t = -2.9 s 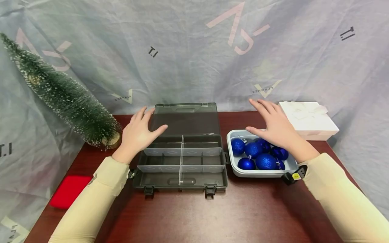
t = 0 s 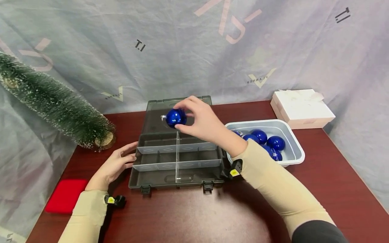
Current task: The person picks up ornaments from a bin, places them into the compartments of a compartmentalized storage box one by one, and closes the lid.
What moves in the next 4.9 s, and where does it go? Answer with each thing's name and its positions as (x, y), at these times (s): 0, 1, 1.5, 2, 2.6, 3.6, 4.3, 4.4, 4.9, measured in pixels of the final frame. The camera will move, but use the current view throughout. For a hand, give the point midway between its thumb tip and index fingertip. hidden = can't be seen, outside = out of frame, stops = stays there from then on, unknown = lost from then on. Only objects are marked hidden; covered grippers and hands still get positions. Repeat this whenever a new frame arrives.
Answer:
glossy blue ball ornament: (176, 118) (161, 134) (159, 138) (159, 141) stops
right hand: (177, 118) (163, 133) (162, 137) (161, 140) (162, 140) (172, 134) (211, 132) (217, 132) (235, 134)

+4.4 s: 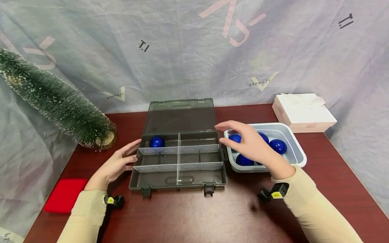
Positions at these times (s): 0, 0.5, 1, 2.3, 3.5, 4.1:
glittery blue ball ornament: (252, 145) (252, 145) (250, 144) (241, 132) (197, 136) (197, 138)
right hand: (219, 134) (237, 137) (249, 142) (243, 128) (199, 133) (199, 135)

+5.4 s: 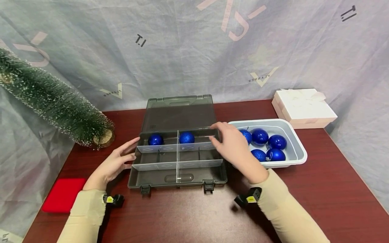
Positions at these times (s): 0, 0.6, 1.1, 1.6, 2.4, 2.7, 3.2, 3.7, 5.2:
glittery blue ball ornament: (245, 136) (245, 136) (242, 137) (241, 137) (243, 131) (240, 129) (225, 132) (204, 136) (151, 151)
right hand: (213, 133) (245, 133) (244, 138) (243, 137) (246, 131) (243, 128) (229, 131) (207, 136) (154, 150)

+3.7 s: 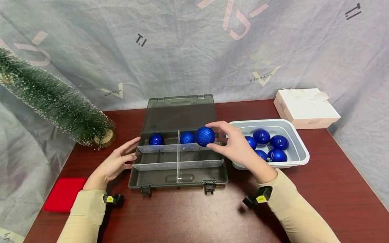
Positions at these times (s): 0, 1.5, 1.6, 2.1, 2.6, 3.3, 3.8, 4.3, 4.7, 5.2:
glittery blue ball ornament: (205, 136) (152, 151) (151, 152) (149, 155) (147, 157) stops
right hand: (208, 137) (154, 150) (153, 150) (150, 153) (155, 150) (209, 131) (243, 129) (247, 135) (246, 142) (245, 144)

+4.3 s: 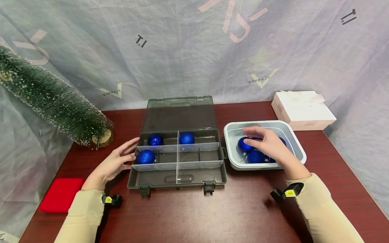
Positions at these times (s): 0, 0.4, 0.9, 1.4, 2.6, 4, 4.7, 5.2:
satin blue ball ornament: (246, 144) (244, 145) (243, 145) (243, 136) (196, 135) (167, 153) stops
right hand: (245, 136) (244, 142) (243, 144) (245, 136) (200, 135) (168, 153) (169, 152) (175, 149)

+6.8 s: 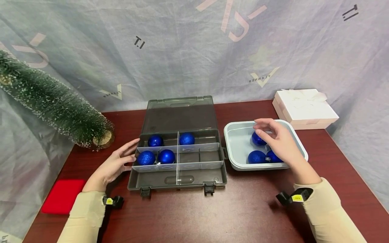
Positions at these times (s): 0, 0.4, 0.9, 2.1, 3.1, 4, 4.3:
glittery blue ball ornament: (257, 157) (257, 157) (257, 157) (245, 140) (217, 139) (193, 147) (190, 151)
right hand: (257, 126) (255, 148) (255, 156) (248, 138) (222, 137) (196, 146) (192, 150)

